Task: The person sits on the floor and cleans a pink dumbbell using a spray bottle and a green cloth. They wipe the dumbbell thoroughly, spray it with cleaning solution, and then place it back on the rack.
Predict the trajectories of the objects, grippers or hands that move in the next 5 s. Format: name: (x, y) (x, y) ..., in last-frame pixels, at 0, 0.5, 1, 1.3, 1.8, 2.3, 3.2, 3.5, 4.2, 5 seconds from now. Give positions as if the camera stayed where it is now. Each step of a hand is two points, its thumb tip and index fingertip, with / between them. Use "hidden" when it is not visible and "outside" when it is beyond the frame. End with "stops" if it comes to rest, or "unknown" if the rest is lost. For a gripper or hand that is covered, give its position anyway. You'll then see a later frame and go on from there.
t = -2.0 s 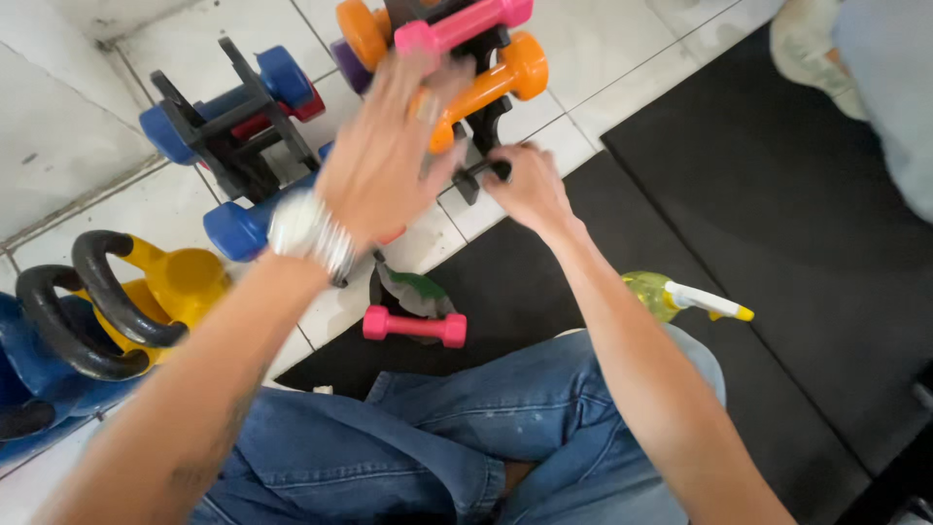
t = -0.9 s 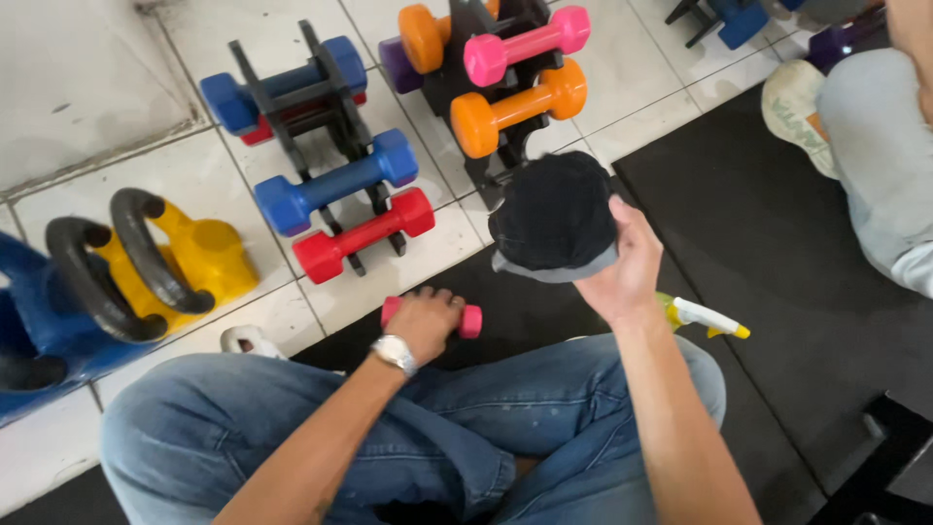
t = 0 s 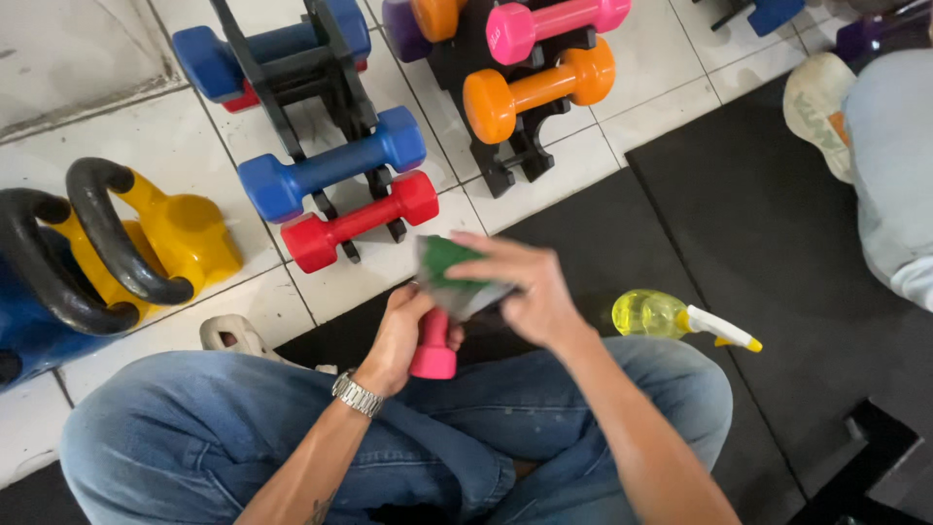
small pink dumbbell: (434, 332) (432, 317) (428, 304) (360, 272) (383, 292) (427, 308) (408, 310) (381, 309) (375, 303) (435, 293)
green, grey and black cloth: (464, 277) (478, 272) (497, 273) (389, 308) (441, 314) (467, 302) (468, 272) (422, 314) (432, 296) (492, 274)
left hand: (443, 297)/(457, 292) (435, 286)/(452, 293) (428, 275)/(434, 259) (354, 283)/(363, 274) (356, 270)/(385, 266) (442, 307)/(403, 243) (371, 277)/(375, 297) (374, 277)/(374, 298) (338, 263)/(356, 283) (385, 289)/(394, 302)
right hand: (497, 297)/(451, 275) (477, 258)/(476, 250) (517, 253)/(501, 232) (411, 324)/(394, 265) (449, 285)/(426, 294) (459, 274)/(447, 297) (465, 267)/(462, 242) (415, 305)/(400, 284) (421, 324)/(410, 303) (511, 247)/(508, 208)

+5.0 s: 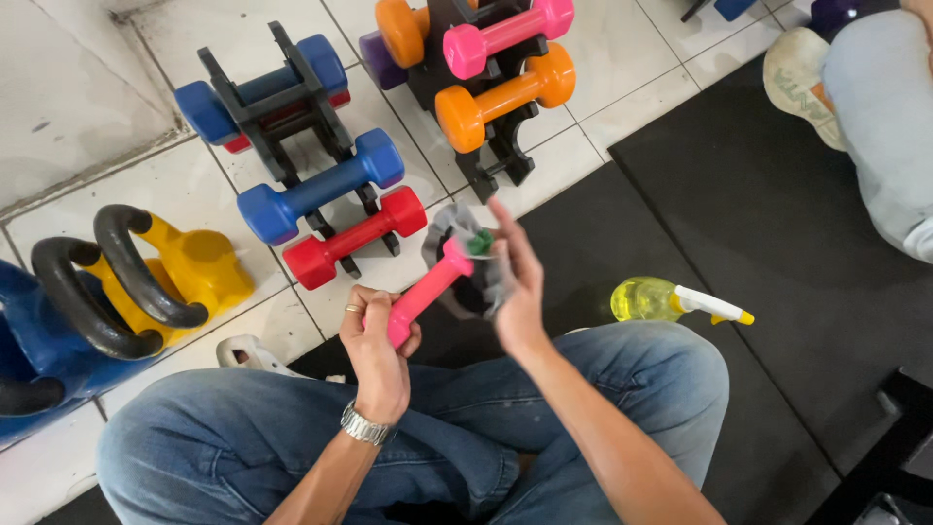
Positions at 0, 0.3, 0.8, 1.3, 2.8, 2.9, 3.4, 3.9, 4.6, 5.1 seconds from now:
small pink dumbbell: (427, 289) (427, 277) (437, 287) (398, 313) (386, 307) (388, 315) (405, 318) (406, 309) (408, 316) (406, 305)
green, grey and black cloth: (469, 262) (477, 270) (457, 264) (478, 232) (430, 295) (419, 296) (447, 280) (451, 290) (449, 291) (454, 280)
left hand: (384, 291)/(393, 302) (382, 281)/(398, 296) (396, 270)/(403, 271) (409, 273)/(401, 270) (400, 293)/(364, 308) (394, 296)/(377, 326) (404, 323)/(385, 304) (400, 288)/(359, 311) (407, 316)/(384, 302) (403, 330)/(404, 317)
right hand: (495, 239)/(490, 204) (480, 240)/(454, 238) (453, 272)/(444, 287) (470, 258)/(465, 244) (442, 303)/(426, 278) (427, 306)/(413, 278) (453, 285)/(442, 264) (466, 299)/(458, 282) (473, 305)/(447, 289) (465, 278)/(441, 262)

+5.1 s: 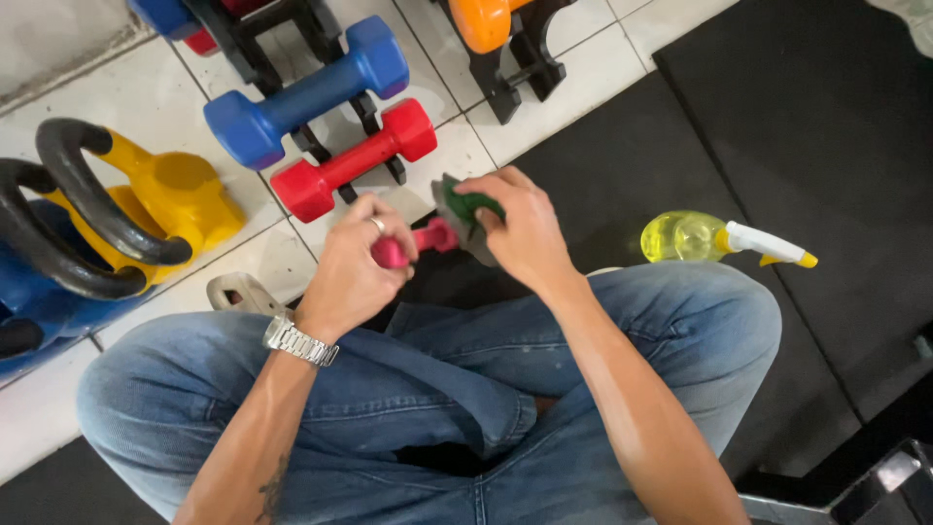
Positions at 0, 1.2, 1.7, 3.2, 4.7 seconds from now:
small pink dumbbell: (414, 242) (392, 244) (417, 241) (398, 204) (417, 224)
green, grey and black cloth: (468, 213) (432, 248) (461, 215) (435, 203) (456, 206)
left hand: (411, 270)/(412, 255) (410, 272)/(411, 210) (447, 258)/(426, 210) (401, 220)/(398, 167) (433, 247)/(419, 193)
right hand: (481, 212)/(454, 192) (440, 242)/(422, 225) (468, 214)/(440, 184) (442, 223)/(433, 176) (476, 213)/(443, 192)

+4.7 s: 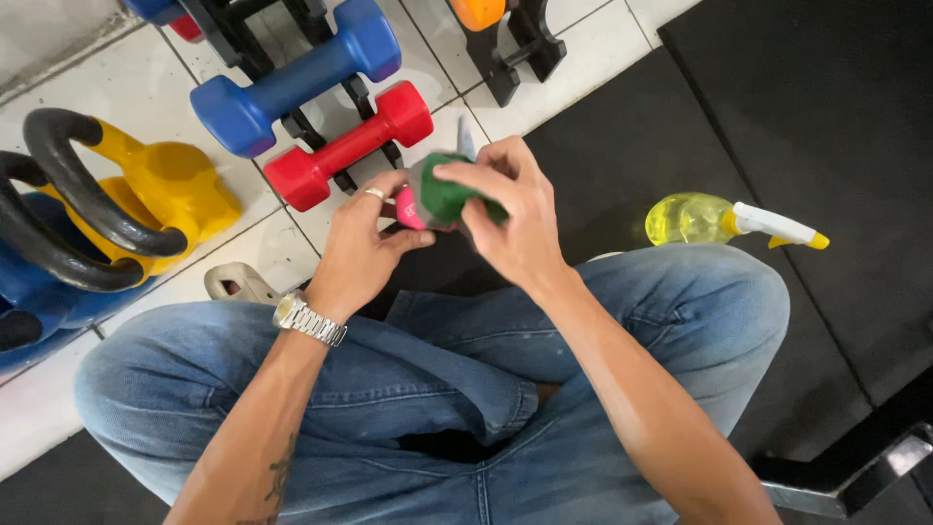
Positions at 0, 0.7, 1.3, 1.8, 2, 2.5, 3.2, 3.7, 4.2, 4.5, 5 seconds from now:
small pink dumbbell: (414, 209) (400, 218) (385, 216) (393, 215) (388, 215) (409, 225) (411, 244) (402, 231) (411, 239) (408, 227) (393, 221)
green, grey and black cloth: (453, 188) (442, 245) (433, 214) (434, 227) (425, 245) (444, 227) (442, 220) (432, 203) (443, 223) stops
left hand: (431, 231)/(416, 176) (426, 223)/(388, 193) (411, 212)/(375, 206) (424, 209)/(393, 195) (422, 204)/(401, 189) (420, 206)/(400, 181) (420, 249)/(425, 214) (395, 253)/(415, 244) (389, 258)/(427, 252) (401, 252)/(414, 211) (402, 238)/(415, 179)
right hand: (474, 196)/(438, 174) (442, 230)/(420, 210) (439, 217)/(418, 183) (445, 245)/(419, 207) (438, 240)/(404, 197) (472, 233)/(438, 216) (446, 228)/(426, 208) (450, 214)/(421, 181) (465, 231)/(437, 217) (451, 226)/(425, 207) (422, 213)/(412, 175)

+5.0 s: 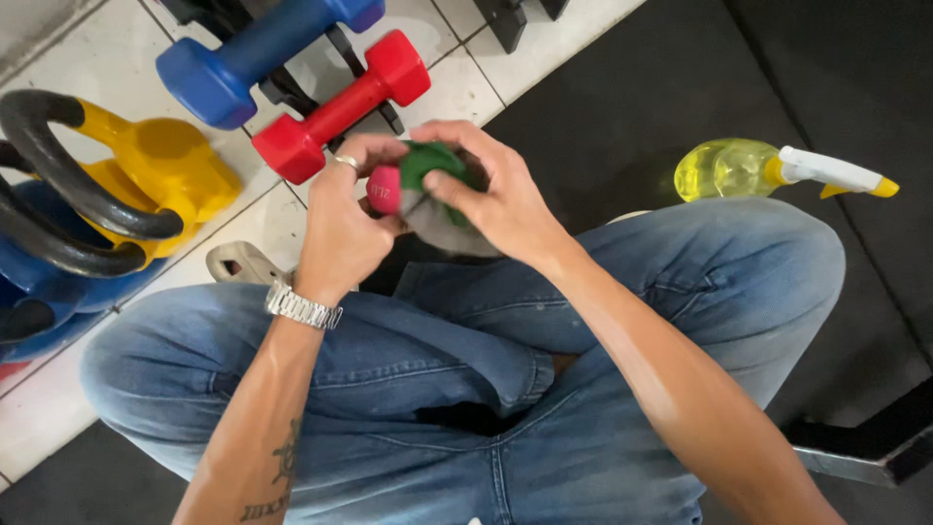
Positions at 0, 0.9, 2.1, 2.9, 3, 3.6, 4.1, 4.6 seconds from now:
small pink dumbbell: (389, 191) (431, 206) (442, 152) (429, 161) (427, 159) (416, 174) (412, 178) (420, 181)
green, grey and black cloth: (442, 195) (434, 162) (510, 93) (477, 136) (464, 156) (454, 170) (458, 185) (454, 187)
left hand: (400, 209)/(409, 143) (462, 211)/(436, 206) (462, 165)/(443, 161) (464, 174)/(419, 132) (439, 137)/(416, 127) (405, 137)/(409, 115) (417, 154)/(408, 127) (458, 167)/(401, 157)
right hand: (418, 181)/(404, 139) (483, 154)/(423, 141) (488, 100)/(520, 59) (469, 157)/(448, 95) (471, 182)/(449, 153) (465, 194)/(428, 147) (492, 202)/(465, 185) (480, 207)/(465, 192)

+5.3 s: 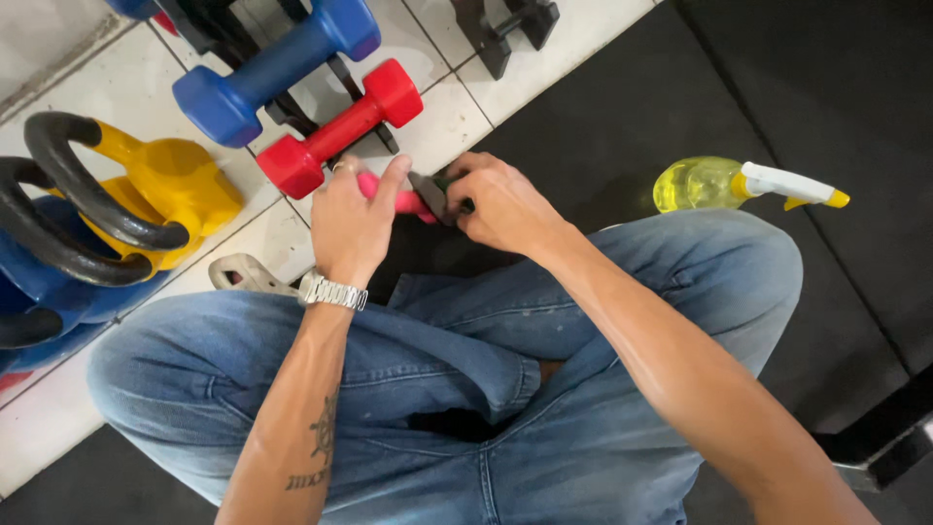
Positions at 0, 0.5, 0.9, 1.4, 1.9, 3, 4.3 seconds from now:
small pink dumbbell: (399, 198) (402, 208) (424, 210) (417, 211) (413, 218) (425, 212) (433, 228)
green, grey and black cloth: (437, 195) (439, 204) (446, 180) (464, 192) (445, 185) (482, 112) (417, 163)
left hand: (408, 156)/(374, 181) (411, 162)/(378, 190) (454, 204)/(433, 193) (411, 227)/(417, 212) (403, 226)/(396, 213) (434, 181)/(444, 199) (433, 174)/(450, 176)
right hand: (455, 220)/(449, 215) (443, 222)/(436, 207) (457, 196)/(436, 188) (496, 195)/(474, 185) (464, 205)/(442, 171) (461, 128)/(482, 116) (473, 177)/(395, 157)

